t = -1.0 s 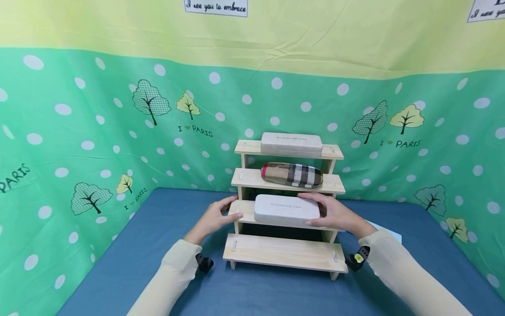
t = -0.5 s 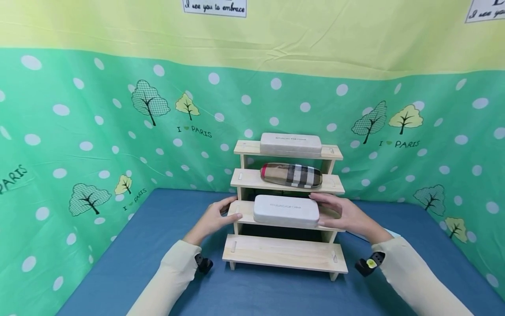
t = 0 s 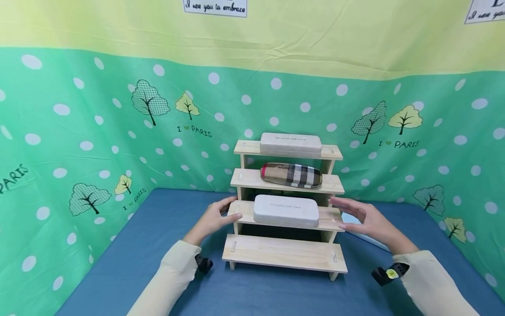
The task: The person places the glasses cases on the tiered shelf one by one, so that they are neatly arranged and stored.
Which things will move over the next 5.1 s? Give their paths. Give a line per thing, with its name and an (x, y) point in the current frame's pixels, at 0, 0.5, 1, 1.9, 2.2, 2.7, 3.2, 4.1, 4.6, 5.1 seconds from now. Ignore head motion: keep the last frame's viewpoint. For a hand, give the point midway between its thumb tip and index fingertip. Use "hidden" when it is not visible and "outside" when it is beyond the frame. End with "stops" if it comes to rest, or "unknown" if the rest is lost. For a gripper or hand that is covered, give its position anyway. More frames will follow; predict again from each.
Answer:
right hand: (334, 212) (358, 219) (368, 222) (377, 224) (378, 224) (379, 229) (377, 234) (376, 236) (378, 235) (382, 231)

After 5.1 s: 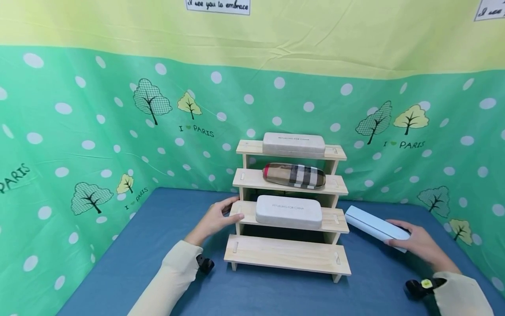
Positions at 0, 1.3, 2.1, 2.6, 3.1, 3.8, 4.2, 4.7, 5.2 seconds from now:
light blue glasses case: (378, 228) (390, 213) (348, 222) (326, 233) (309, 245) (298, 251) (292, 252) (289, 250) (287, 251)
right hand: (386, 232) (400, 214) (356, 227) (334, 236) (319, 247) (305, 253) (300, 254) (297, 251) (295, 252)

